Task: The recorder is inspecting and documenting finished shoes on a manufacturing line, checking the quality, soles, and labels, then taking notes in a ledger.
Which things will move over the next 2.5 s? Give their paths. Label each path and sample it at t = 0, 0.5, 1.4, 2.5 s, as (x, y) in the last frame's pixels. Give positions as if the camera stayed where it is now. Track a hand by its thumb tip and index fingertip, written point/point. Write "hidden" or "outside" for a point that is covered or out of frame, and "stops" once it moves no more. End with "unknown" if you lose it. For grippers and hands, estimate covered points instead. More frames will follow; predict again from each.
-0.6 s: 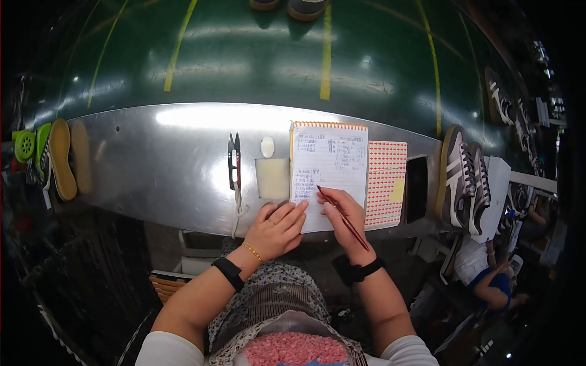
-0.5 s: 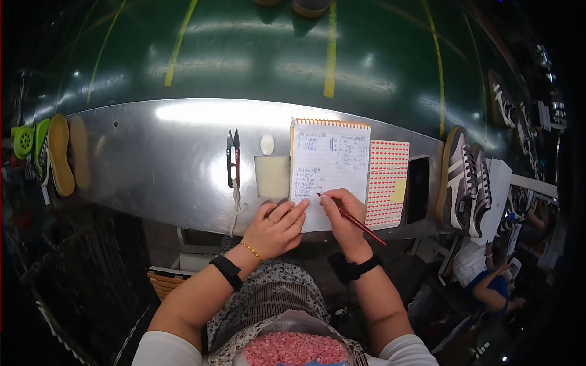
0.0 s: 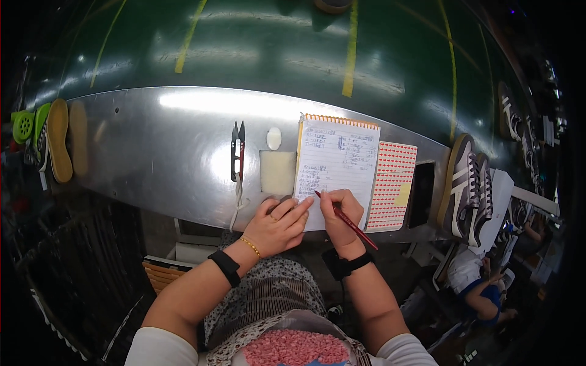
red pen: (347, 221) (345, 222) (378, 199) (368, 181)
right hand: (321, 195)/(328, 202) (321, 195)/(328, 203) (378, 190)/(375, 178) (357, 203)/(361, 188)

